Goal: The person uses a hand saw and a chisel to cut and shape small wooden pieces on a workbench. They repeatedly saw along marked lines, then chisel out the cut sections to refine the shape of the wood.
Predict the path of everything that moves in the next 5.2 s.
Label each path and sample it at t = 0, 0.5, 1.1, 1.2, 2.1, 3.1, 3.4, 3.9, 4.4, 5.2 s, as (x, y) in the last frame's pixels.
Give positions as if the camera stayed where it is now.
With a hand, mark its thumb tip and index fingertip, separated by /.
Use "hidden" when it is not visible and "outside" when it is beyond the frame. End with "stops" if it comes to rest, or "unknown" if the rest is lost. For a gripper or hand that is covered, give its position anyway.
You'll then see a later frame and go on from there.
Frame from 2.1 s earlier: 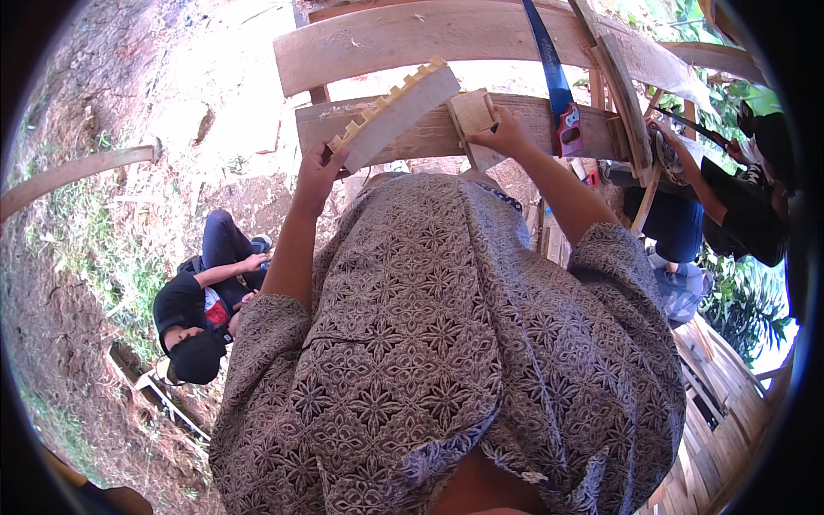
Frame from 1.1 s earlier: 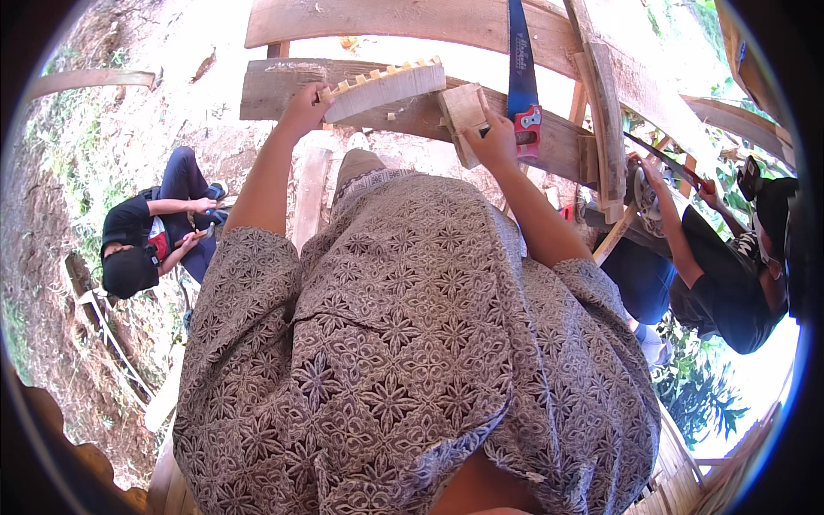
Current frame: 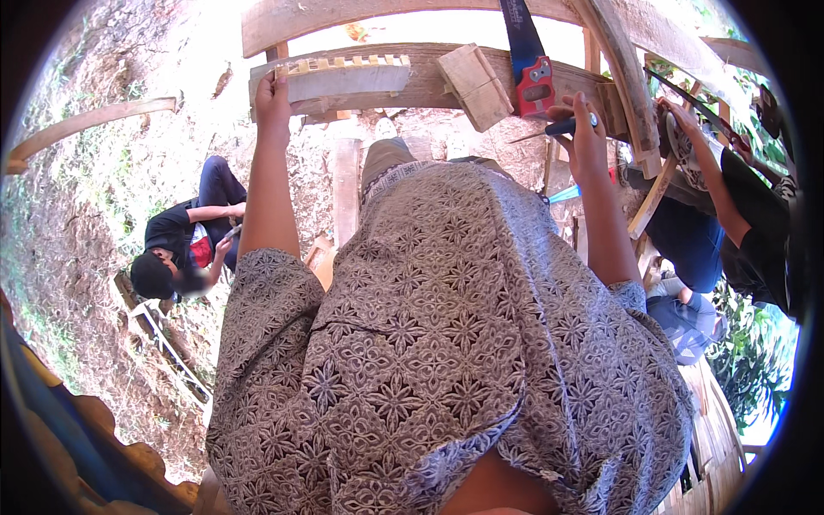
notched wooden strip: (340, 79) (341, 93) (374, 87) (373, 90) (308, 69) (332, 86) stops
blue-handled chisel: (554, 129) (535, 131) (524, 159) (522, 151) (404, 77) (335, 39) (342, 41) (345, 42) (365, 50) (352, 27)
left hand: (282, 75)/(284, 71) (295, 67)/(297, 64) (366, 41)/(356, 22) (374, 59)/(356, 31) (331, 119)/(291, 101) (281, 43)/(295, 29) (279, 36)/(294, 20) (300, 34)/(316, 23) (346, 58)/(360, 34) (357, 41)/(359, 29)
right hand: (579, 96)/(563, 99) (578, 101)/(563, 103) (567, 139)/(553, 143) (561, 132)/(549, 136) (410, 38)/(413, 51) (318, 43)/(324, 38) (328, 44)/(334, 40) (328, 49)/(334, 45) (353, 55)/(357, 48) (462, 59)/(471, 58)

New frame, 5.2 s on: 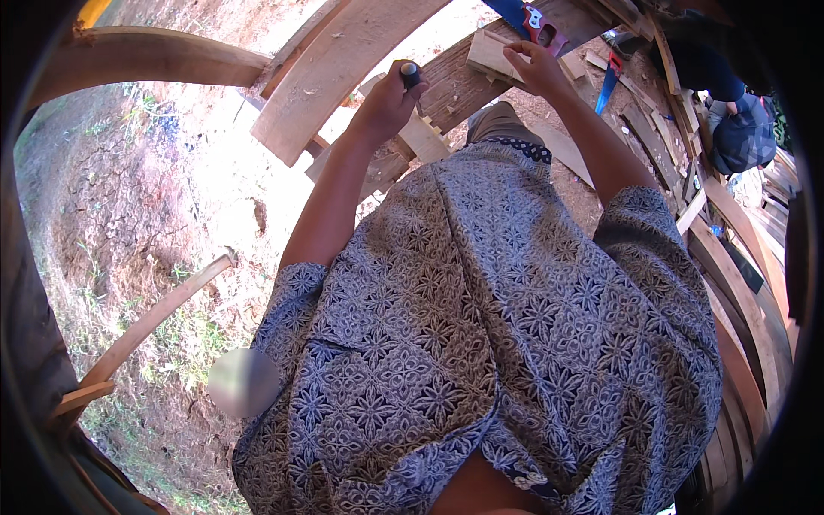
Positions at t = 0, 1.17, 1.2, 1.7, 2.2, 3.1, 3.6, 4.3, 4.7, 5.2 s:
thick wooden block: (496, 54) (513, 70) (515, 70) (531, 72) (502, 81) (488, 78) (488, 79) (489, 78) (392, 53) (386, 107)
blue-handled chisel: (409, 76) (437, 84) (438, 83) (435, 76) (368, 102) (378, 115) (379, 112) (384, 114) (380, 111) hidden
left hand: (426, 85)/(416, 74) (438, 100)/(439, 93) (441, 100)/(442, 91) (441, 86)/(436, 78) (379, 97)/(368, 93) (397, 115)/(389, 107) (398, 113)/(391, 106) (404, 115)/(395, 107) (401, 121)/(395, 100) (408, 122)/(403, 89)
right hand: (504, 52)/(506, 48) (504, 88)/(517, 63) (506, 91)/(515, 65) (512, 83)/(532, 70) (490, 100)/(518, 69) (479, 107)/(511, 67) (479, 108)/(512, 67) (480, 107)/(512, 69) (422, 108)/(431, 20) (400, 151)/(360, 88)

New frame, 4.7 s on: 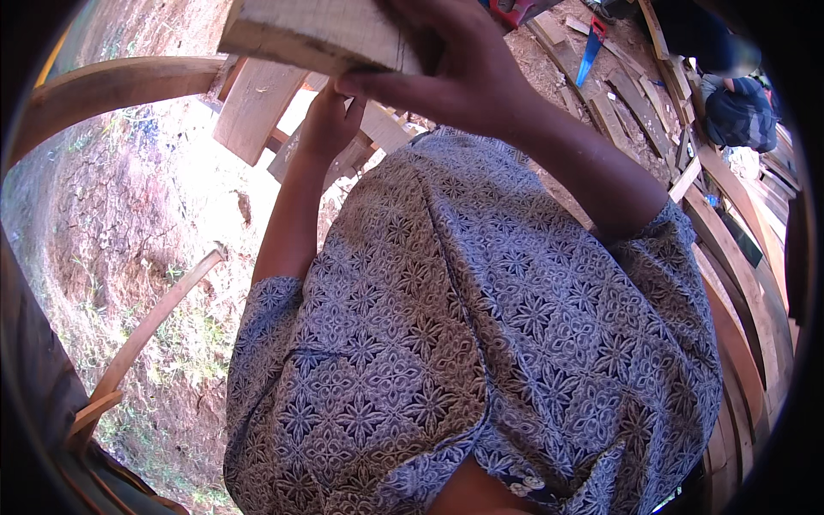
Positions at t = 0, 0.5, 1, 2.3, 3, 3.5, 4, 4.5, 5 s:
notched wooden strip: (381, 126) (381, 126) (381, 126) (381, 126) (370, 103) (308, 86) (266, 97) (271, 113) (280, 115)
thick wooden block: (322, 31) (336, 85) (307, 69) (443, 43) (450, 43) stops
blue-handled chisel: (342, 88) hidden hidden (347, 126) (362, 110) (321, 125) (298, 134) (293, 152) (288, 160)
small wood chip: hidden hidden hidden hidden hidden (372, 87) (348, 80) (376, 39) hidden
left hand: (365, 96)/(357, 76) (371, 96)/(364, 63) (365, 95)/(357, 65) (362, 120)/(347, 123) (375, 100)/(371, 111) (310, 76)/(320, 86) (276, 81)/(286, 96) (263, 106)/(277, 114) (258, 118)/(271, 122)
right hand: (375, 82)/outside (361, 127)/(313, 69) (337, 106)/(290, 48) (439, 64)/(438, 29) (414, 115)/(409, 100) (372, 93)/(370, 81) (345, 85)/(346, 85) (382, 52)/(380, 46) (351, 80)/(362, 73)

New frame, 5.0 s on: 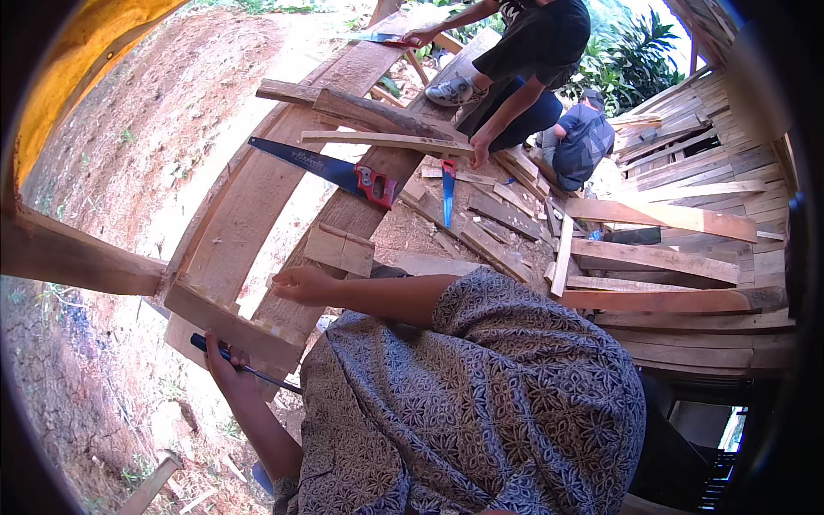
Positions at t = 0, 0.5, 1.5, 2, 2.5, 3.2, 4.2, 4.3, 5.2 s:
notched wooden strip: (234, 327) (230, 309) (232, 355) (290, 314) (301, 285) (296, 274) (285, 271) stops
blue-handled chisel: (239, 364) (235, 361) (261, 391) (332, 375) (345, 328) (322, 318) (293, 318) (280, 323) (255, 307)
large red-handled hand saw: (330, 169) (330, 169) (330, 169) (330, 169) (330, 169) (330, 169) (330, 165) (330, 163) (338, 148)
left hand: (208, 329)/(218, 332) (213, 318)/(218, 320) (232, 371)/(231, 373) (296, 363)/(298, 367) (346, 318)/(338, 331) (334, 304)/(303, 320) (303, 311)/(290, 326) (291, 319)/(280, 330) (264, 302)/(244, 308)
right hand: (272, 291)/(278, 284) (268, 314)/(269, 306) (302, 296)/(299, 299) (311, 277)/(304, 285) (263, 248)/(279, 252) (322, 200)/(326, 212) (383, 182)/(396, 192) (385, 181)/(399, 188) (405, 153)/(401, 145)

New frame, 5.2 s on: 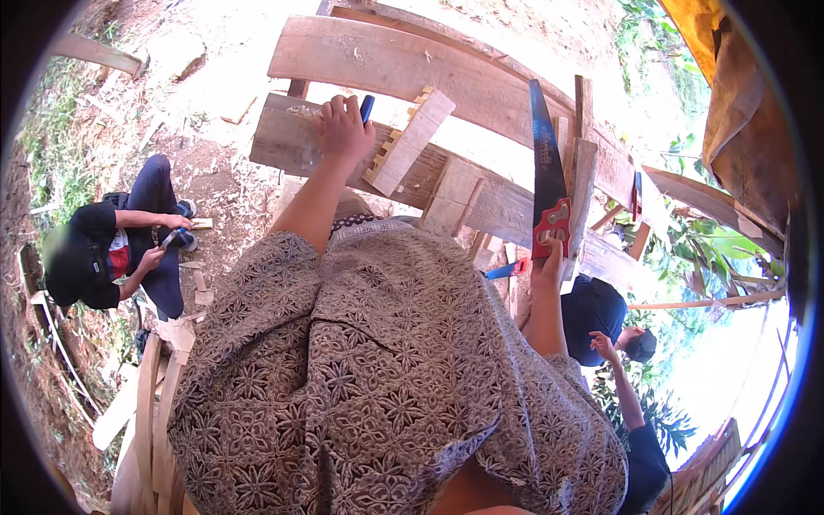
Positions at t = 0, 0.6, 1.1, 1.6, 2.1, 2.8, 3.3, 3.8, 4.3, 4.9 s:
thick wooden block: (453, 197) (464, 186) (531, 145) (509, 132) stops
large red-handled hand saw: (547, 174) (557, 174) (589, 172) (589, 150) (526, 137) (504, 117) (421, 113) (400, 94) (398, 101) (458, 85)
left hand: (367, 122)/(353, 101) (462, 212)/(464, 164) (515, 168)/(519, 126) (443, 135)/(428, 105) (411, 139)/(367, 116) stops
right hand: (550, 239)/(554, 232) (570, 234)/(566, 229) (601, 238)/(601, 230) (634, 229)/(631, 224) (600, 180)/(590, 179) (559, 131)/(536, 88) (397, 89)/(389, 88) (378, 75)/(370, 71) (390, 105)/(380, 98) (487, 69)/(465, 62)

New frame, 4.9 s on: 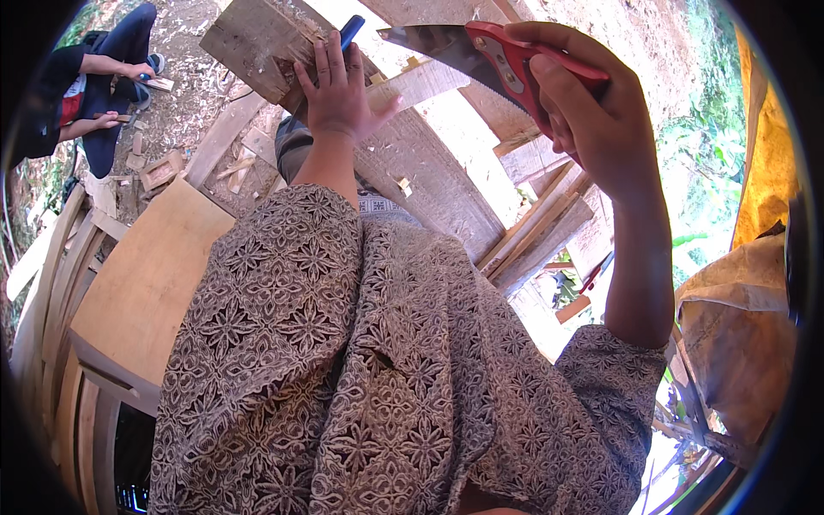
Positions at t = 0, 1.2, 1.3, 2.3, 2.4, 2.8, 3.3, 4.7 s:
large red-handled hand saw: (479, 59) (397, 25) (391, 29) (413, 40) (414, 43) (452, 52) (386, 35) (386, 28)
right hand: (538, 64)/(512, 37) (389, 31)/(390, 29) (385, 33)/(386, 29) (437, 44)/(427, 32) (448, 50)/(438, 35) (492, 43)/(472, 33) (385, 21)/(382, 21) (387, 19)/(382, 19)

